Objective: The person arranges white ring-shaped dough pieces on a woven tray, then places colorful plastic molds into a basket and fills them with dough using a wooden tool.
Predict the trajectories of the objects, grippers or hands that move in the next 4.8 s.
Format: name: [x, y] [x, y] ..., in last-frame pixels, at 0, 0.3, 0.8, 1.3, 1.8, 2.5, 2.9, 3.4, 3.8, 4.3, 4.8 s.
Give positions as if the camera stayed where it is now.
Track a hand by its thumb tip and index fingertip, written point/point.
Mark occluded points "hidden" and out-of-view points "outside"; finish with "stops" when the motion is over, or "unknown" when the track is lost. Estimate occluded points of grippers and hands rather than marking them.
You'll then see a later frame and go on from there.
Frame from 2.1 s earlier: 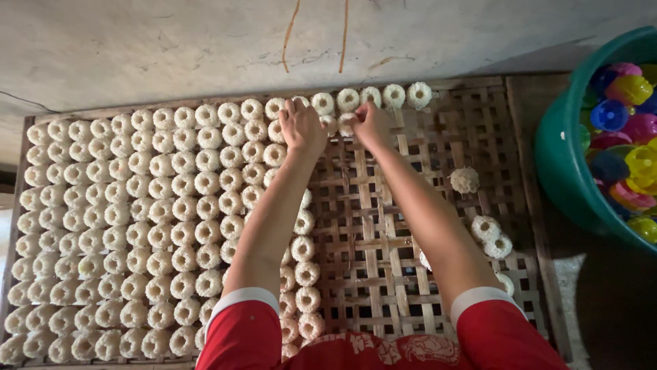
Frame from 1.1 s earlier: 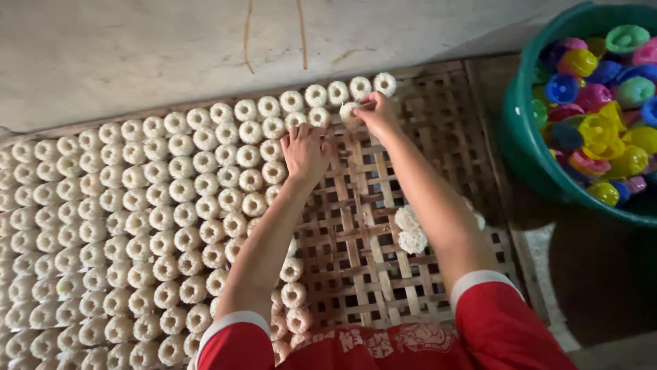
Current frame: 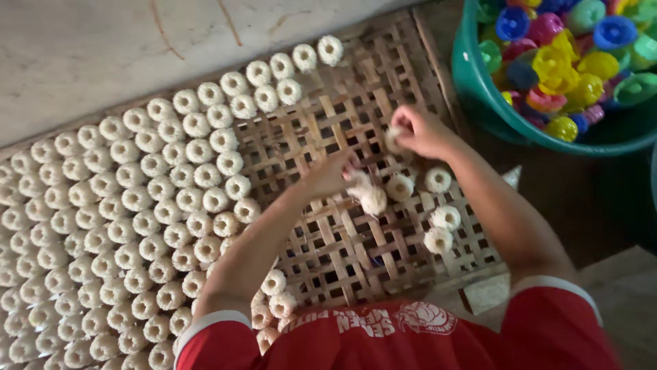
white dough ring: [358, 185] [322, 75] stops
white dough ring: [396, 139] [353, 72] [342, 68] stops
white dough ring: [374, 200] [374, 200] [374, 200] [374, 200] [401, 193] [239, 140] [246, 130] [258, 121] [270, 112] stops
white dough ring: [400, 187] [400, 187] [400, 187] [400, 187] [413, 201] [276, 121] [269, 125] [291, 133] stops
white dough ring: [438, 181] [438, 181] [438, 181] [438, 181] [438, 181] [438, 181] [438, 181] [438, 181] [433, 187] [413, 105] [336, 89]
white dough ring: [446, 218] [446, 218] [446, 218] [446, 218] [446, 218] [446, 218] [446, 218] [446, 218] [446, 218] [405, 165] [313, 99]
left hand: [360, 180]/[357, 166] [326, 93]/[325, 75] [319, 78]/[311, 71] [319, 83]/[315, 80] [389, 202]/[390, 187] [250, 134]/[242, 124] [259, 126]/[245, 119] [280, 145]/[276, 131] [431, 230]/[424, 207] [408, 169]/[402, 158] [311, 96]/[304, 89]
right hand: [398, 137]/[396, 126] [355, 74]/[359, 65] [337, 69]/[346, 65] [355, 54]/[348, 38] [417, 200]/[411, 179] [282, 114]/[287, 108] [282, 115]/[289, 112] [344, 141]/[345, 126] [431, 187]/[434, 174] [413, 101]/[415, 87] [334, 84]/[340, 79]

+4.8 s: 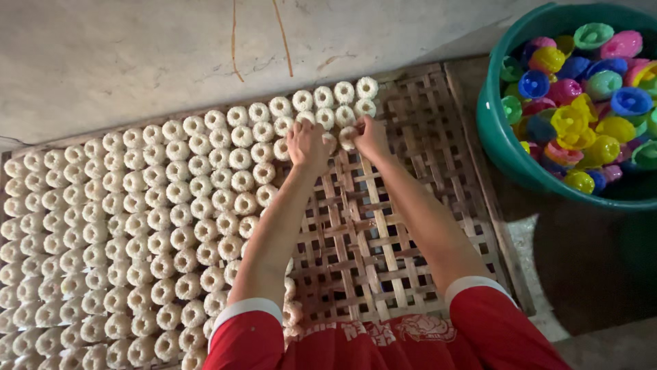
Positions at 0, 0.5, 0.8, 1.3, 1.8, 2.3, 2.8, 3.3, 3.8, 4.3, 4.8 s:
white dough ring: [439, 297] [439, 297] [434, 272] [399, 213] [351, 135] [371, 121] [371, 121] [371, 121] hidden hidden hidden
left hand: [327, 140]/[321, 133] [325, 129]/[324, 127] [322, 134]/[323, 129] [320, 122]/[320, 116] [329, 120]/[327, 109] [335, 211]/[337, 192] [364, 320]/[363, 305] [403, 331]/[393, 307] outside outside outside
right hand: [352, 131]/[358, 128] [367, 150]/[369, 133] [429, 272]/[414, 252] [408, 214]/[411, 207] [353, 129]/[358, 126] [369, 107]/[379, 89] [415, 290]/[423, 268] outside/[518, 355] outside outside outside

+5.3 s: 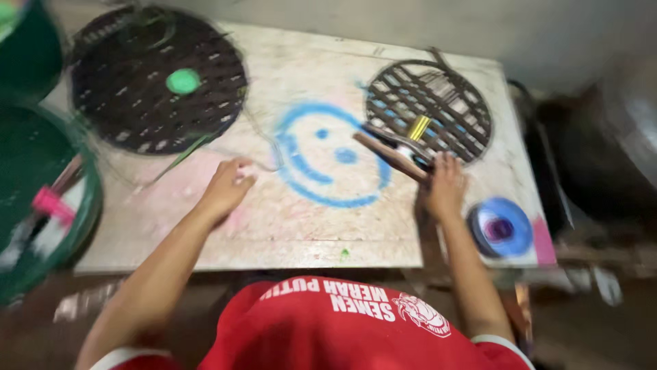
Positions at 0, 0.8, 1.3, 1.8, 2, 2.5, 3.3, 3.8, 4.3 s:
wooden press with brass tube: [398, 152] [459, 165] [447, 176] [432, 189] stops
round black woven tray with green strings: [159, 80] [190, 95] [317, 181] [320, 182] [296, 177] stops
green plastic mold: [183, 81] [205, 87] [335, 178] [329, 183] [312, 192] [215, 175] stops
bunch of green, yellow and pink molds: hidden hidden hidden hidden hidden hidden [23, 69] [23, 59] [17, 41]
left hand: [256, 182]/[251, 165] [172, 152]/[153, 142] [253, 195]/[252, 184] [246, 189]/[236, 169] [246, 206]/[238, 189] [189, 310]/[193, 281] outside outside outside
right hand: [424, 189]/[439, 157] [422, 205]/[435, 191] [430, 206]/[458, 190] [381, 191]/[394, 174] [326, 192]/[324, 182] [251, 162]/[250, 147] [54, 87]/[35, 30] [51, 86]/[31, 46] outside

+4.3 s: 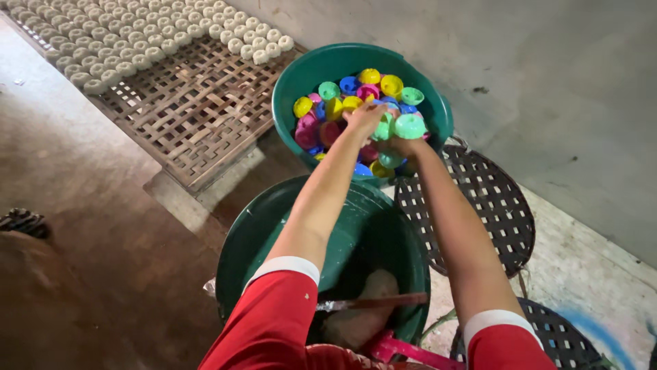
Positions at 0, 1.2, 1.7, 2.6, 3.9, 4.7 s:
bunch of green, yellow and pink molds: [390, 132] [559, 369] [558, 369] [536, 361] [541, 355] [555, 347]
left hand: [386, 104]/[378, 103] [554, 333]/[546, 325] [523, 330]/[523, 311] outside [527, 302]/[533, 272] [563, 332]/[580, 295]
right hand: [373, 148]/[382, 111] outside/[546, 336] outside/[581, 359] [551, 349]/[544, 313] [575, 358]/[580, 337] [614, 350]/[627, 328]

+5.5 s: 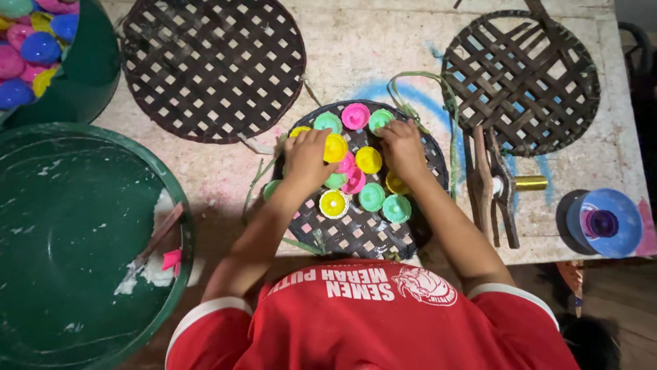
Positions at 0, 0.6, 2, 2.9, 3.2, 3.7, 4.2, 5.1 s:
green plastic mold: [372, 196] [372, 196] [372, 196] [365, 207] [343, 213] [313, 243] [280, 226] [280, 226]
left hand: [337, 167]/[329, 131] [331, 176]/[320, 140] [341, 218]/[346, 196] [304, 220]/[280, 184] [310, 211]/[283, 175] [316, 226]/[302, 186] [114, 341]/[110, 304] outside
right hand: [383, 145]/[376, 132] [362, 166]/[351, 154] [419, 204]/[417, 195] [360, 232]/[364, 214] [339, 239]/[343, 231] [315, 268]/[314, 256] [261, 219]/[252, 206] [54, 45]/outside

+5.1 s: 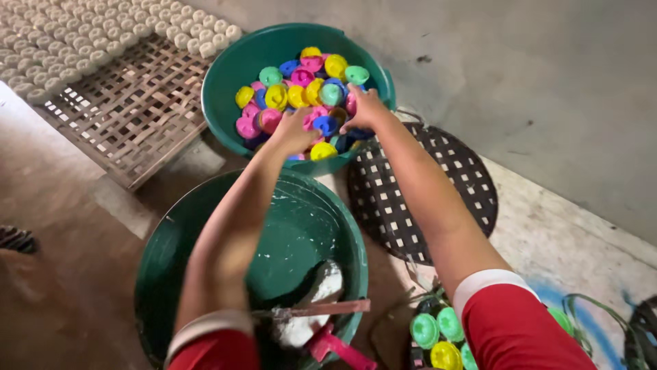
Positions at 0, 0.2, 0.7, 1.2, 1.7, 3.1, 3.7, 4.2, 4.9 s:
bunch of blue, pink and green molds: [328, 120] [327, 119] [331, 104] [488, 175] outside outside outside outside outside
left hand: [319, 135]/[311, 109] [324, 129]/[306, 101] [328, 101]/[325, 103] [452, 172]/[450, 142] outside outside outside/[546, 367] outside/[566, 367] outside
right hand: [344, 133]/[352, 82] [339, 136]/[351, 86] [325, 127]/[325, 102] [457, 199]/[473, 167] outside outside/[654, 364] outside outside [501, 326]/[521, 292]

